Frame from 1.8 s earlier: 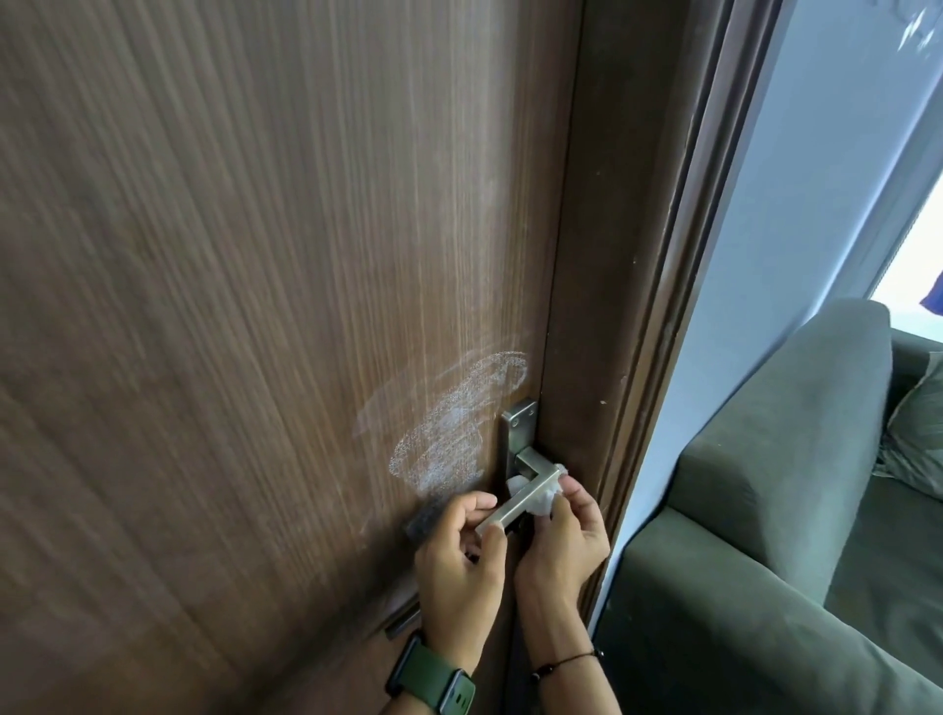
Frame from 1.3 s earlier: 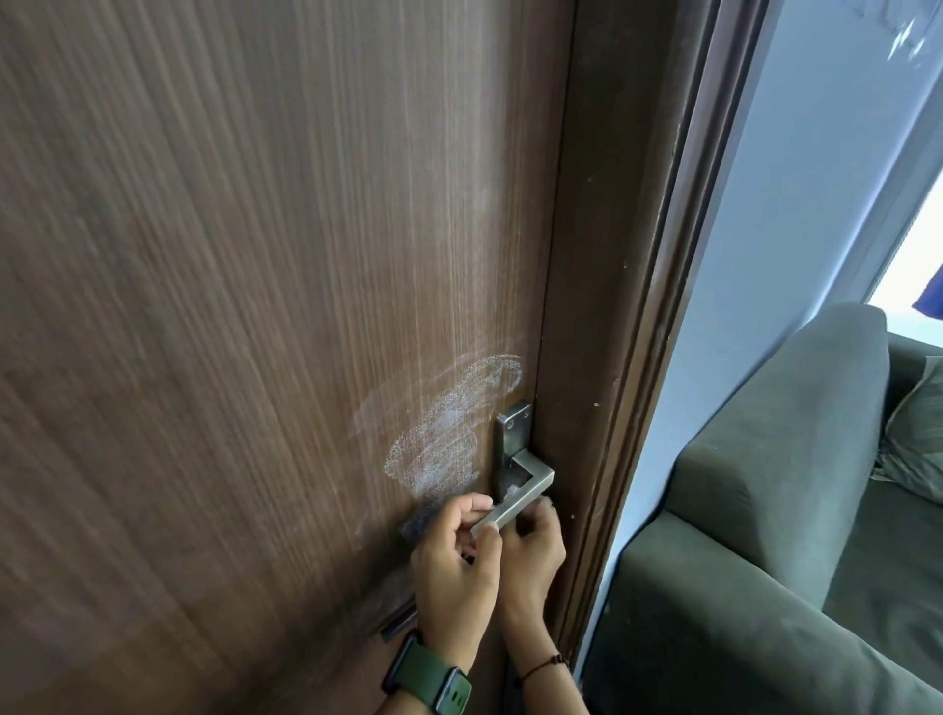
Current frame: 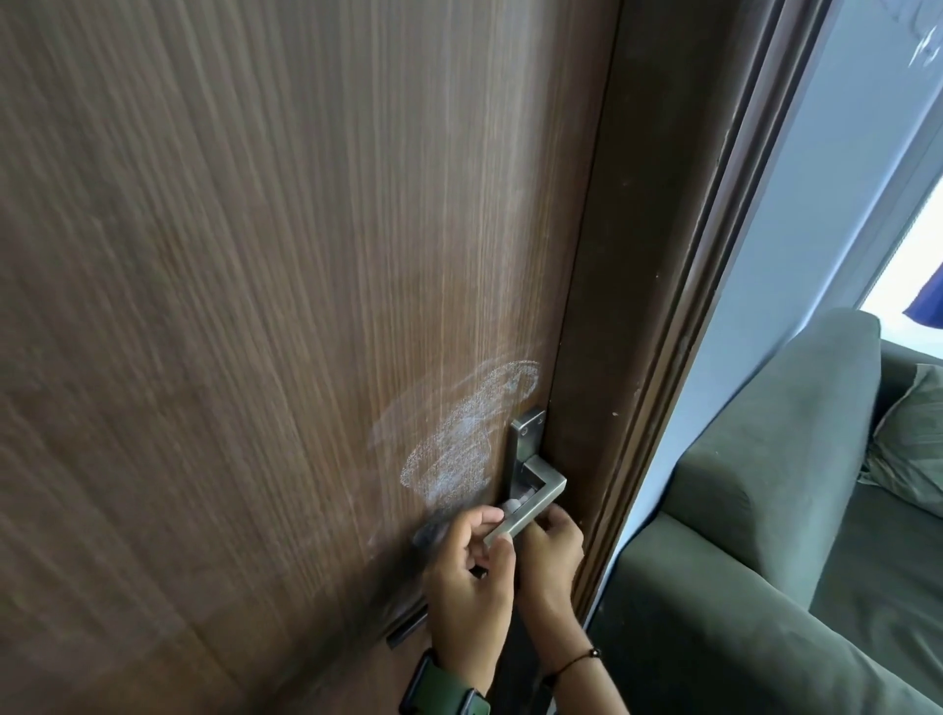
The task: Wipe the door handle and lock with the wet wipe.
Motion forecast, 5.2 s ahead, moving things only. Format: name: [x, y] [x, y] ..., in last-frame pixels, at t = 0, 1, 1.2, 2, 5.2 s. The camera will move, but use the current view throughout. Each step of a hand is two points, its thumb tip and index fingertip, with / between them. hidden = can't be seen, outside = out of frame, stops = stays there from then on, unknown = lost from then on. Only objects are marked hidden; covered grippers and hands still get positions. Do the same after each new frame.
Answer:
white wet wipe: [514, 506] [527, 491] [530, 486] [539, 468] hidden
brown wooden door with metal lever handle: [295, 361] [295, 361] [295, 361] [389, 326] [235, 315]
left hand: [502, 538]/[512, 518] [503, 527]/[518, 507] [551, 529]/[528, 528] [543, 492]/[541, 512] [476, 446]/[460, 465]
right hand: [513, 511]/[510, 516] [531, 507]/[528, 492] [537, 505]/[532, 501] [523, 499]/[535, 485] unknown

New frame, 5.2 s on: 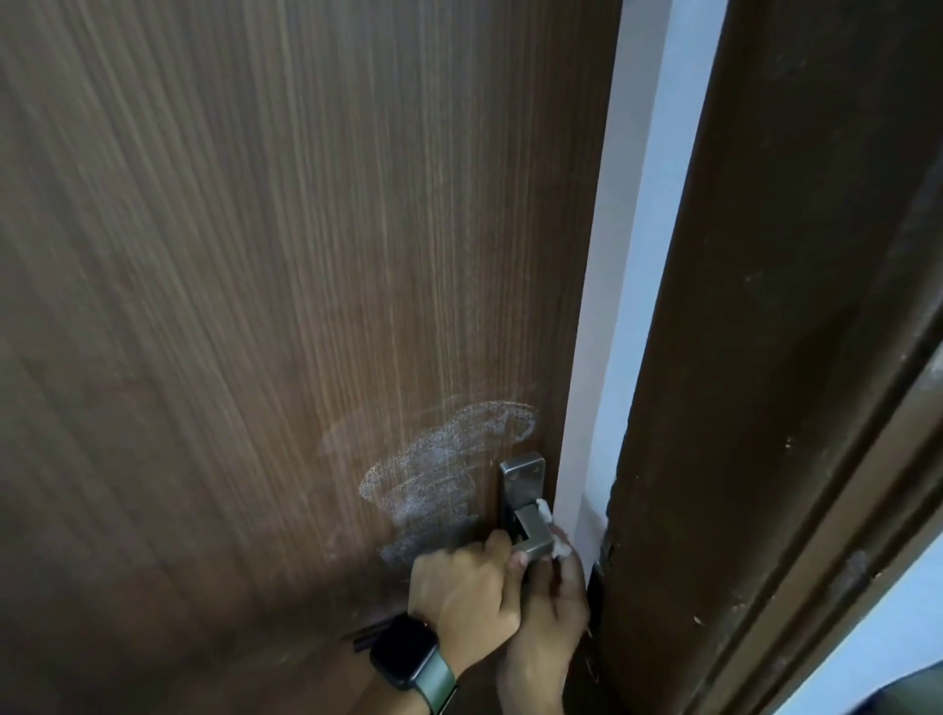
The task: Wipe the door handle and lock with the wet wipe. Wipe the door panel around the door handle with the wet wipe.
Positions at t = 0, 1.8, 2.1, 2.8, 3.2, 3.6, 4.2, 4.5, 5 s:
white wet wipe: hidden hidden hidden [598, 710] [587, 513] [565, 537] [550, 547] [573, 484] [529, 523]
brown wooden door with metal lever handle: [287, 361] [322, 345] [323, 366] [295, 407] [166, 433] stops
left hand: [520, 562]/[498, 575] [532, 575]/[523, 581] [550, 636]/[539, 627] [571, 684]/[546, 669] [505, 627]/[522, 576] [484, 704]/[510, 648] outside outside outside

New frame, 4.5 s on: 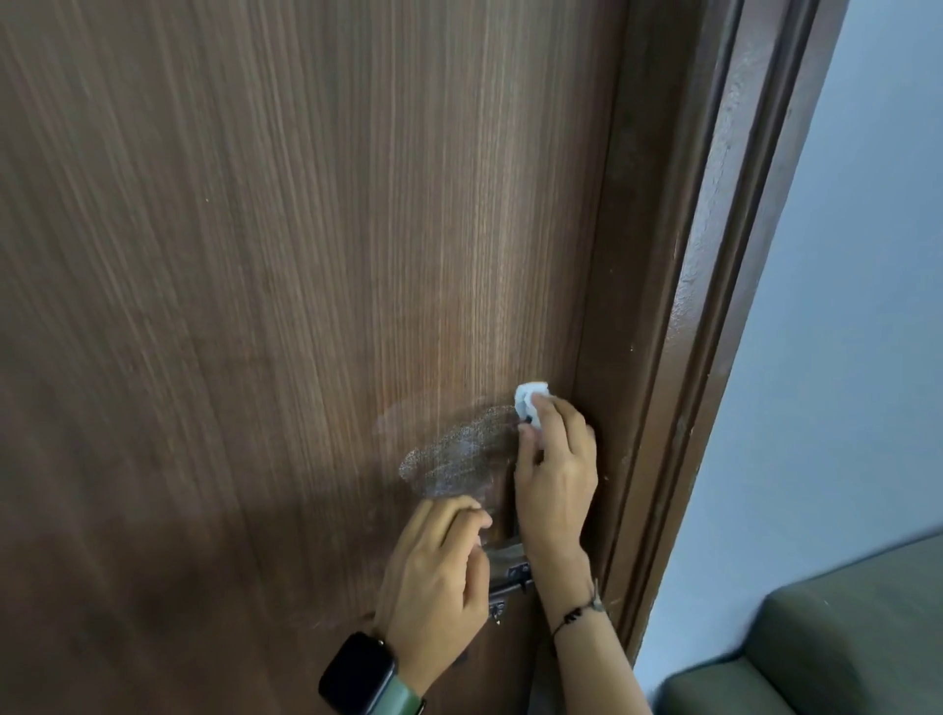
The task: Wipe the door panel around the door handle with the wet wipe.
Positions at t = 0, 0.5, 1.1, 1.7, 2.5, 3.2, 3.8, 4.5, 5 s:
white wet wipe: [530, 401] [504, 428] [514, 465] [480, 454] [451, 458] [406, 509] [416, 431] [481, 434] [414, 476]
left hand: [471, 537]/[486, 526] [434, 538]/[449, 532] [455, 536]/[468, 534] [437, 499]/[451, 491] [389, 518]/[408, 507] [366, 534]/[386, 525] [351, 566]/[367, 556] [325, 632]/[342, 614] [342, 554]/[358, 538]
right hand: [531, 424]/[533, 406] [535, 435]/[519, 434] [521, 457]/[512, 457] [504, 447]/[496, 449] [479, 444]/[470, 457] [419, 511]/[412, 513] [446, 440]/[438, 434] [493, 434]/[489, 424] [418, 478]/[413, 485]

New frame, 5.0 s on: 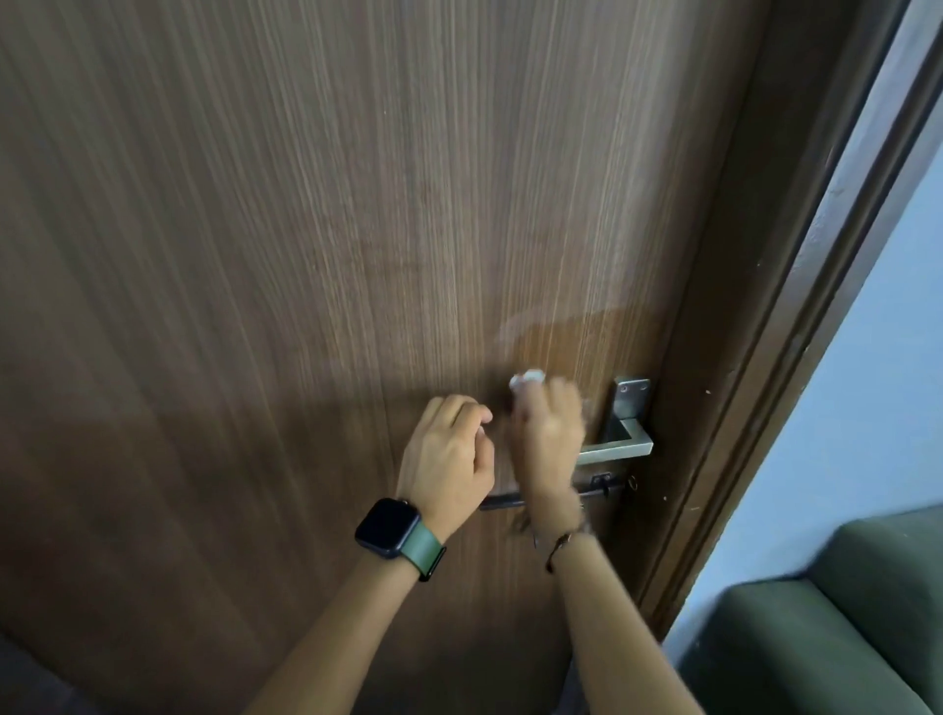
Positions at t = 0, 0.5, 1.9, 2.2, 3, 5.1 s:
white wet wipe: [526, 382] [545, 399] [560, 419] [539, 375] [616, 346] hidden
left hand: [471, 437]/[484, 427] [482, 425]/[493, 421] [510, 440]/[522, 433] [506, 434]/[515, 434] [509, 429]/[519, 429] unknown
right hand: [531, 383]/[524, 390] [551, 418]/[538, 413] [585, 404]/[575, 421] [557, 377]/[549, 376] [610, 369]/[605, 344] unknown

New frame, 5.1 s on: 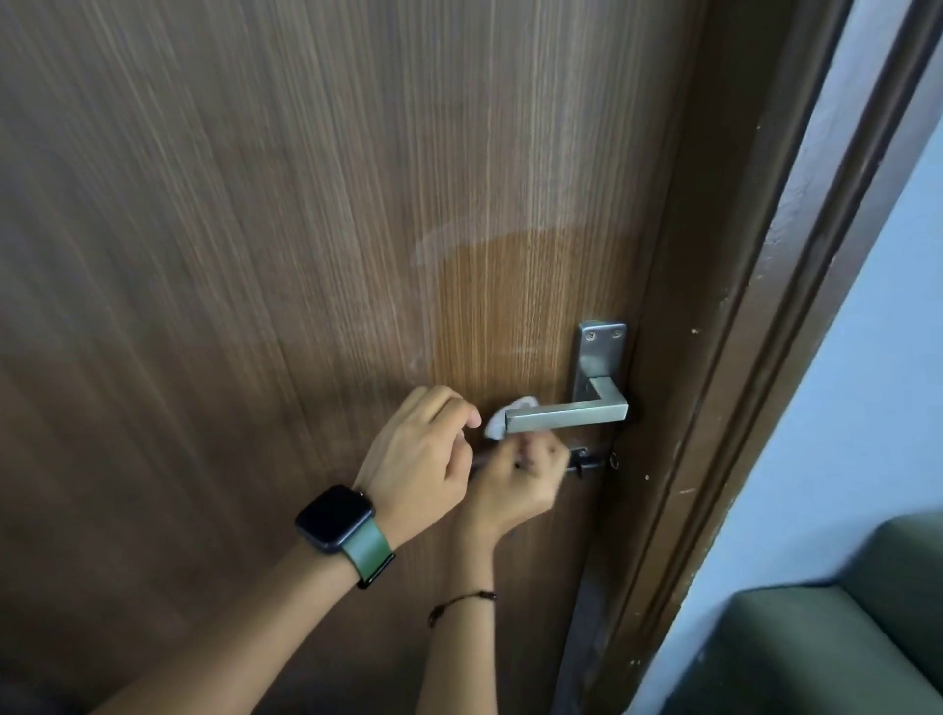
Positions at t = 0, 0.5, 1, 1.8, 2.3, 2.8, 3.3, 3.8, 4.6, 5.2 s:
white wet wipe: hidden hidden [492, 446] [559, 451] [574, 435] [573, 437] [577, 448] [460, 450] [547, 446] [444, 380]

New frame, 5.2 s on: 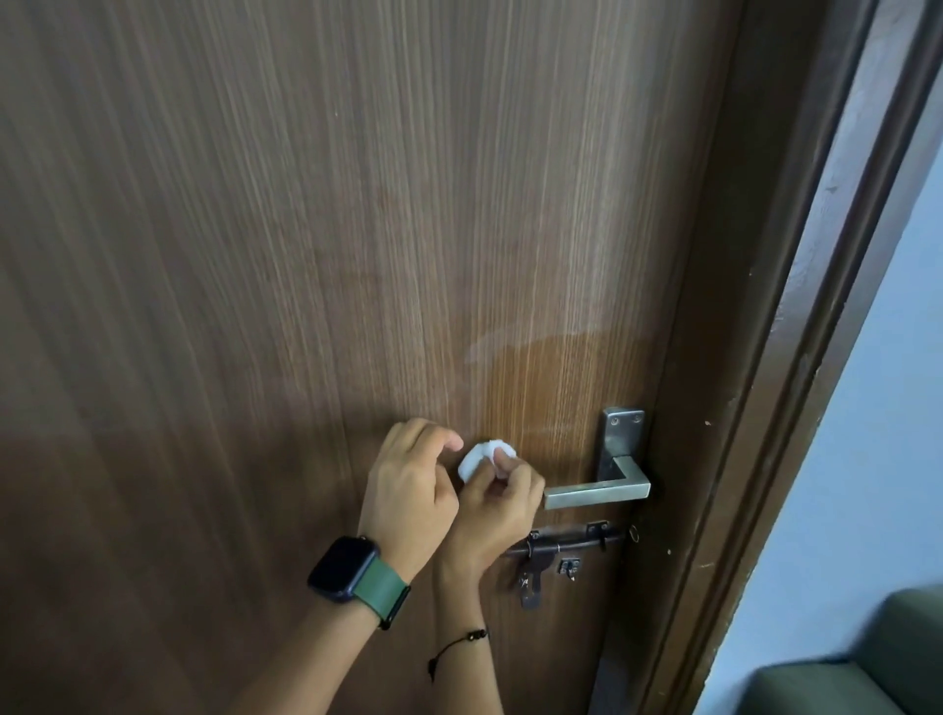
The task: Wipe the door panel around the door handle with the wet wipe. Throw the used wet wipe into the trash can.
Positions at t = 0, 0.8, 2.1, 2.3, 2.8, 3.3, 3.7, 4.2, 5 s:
white wet wipe: [485, 458] [639, 370] [512, 387] [523, 475] [533, 449] [534, 513] [617, 511] [477, 431] hidden
left hand: [419, 473]/[451, 451] [430, 481]/[466, 457] [426, 504]/[458, 477] [423, 512]/[452, 489] [423, 518]/[446, 506] [438, 538]/[461, 527] [439, 553]/[463, 546] [368, 514]/[394, 494] unknown
right hand: [486, 462]/[489, 452] [647, 384]/[637, 370] [532, 400]/[512, 396] [539, 471]/[524, 475] [550, 453]/[535, 453] [528, 559]/[531, 525] [607, 559]/[607, 503] [508, 445]/[493, 407] unknown

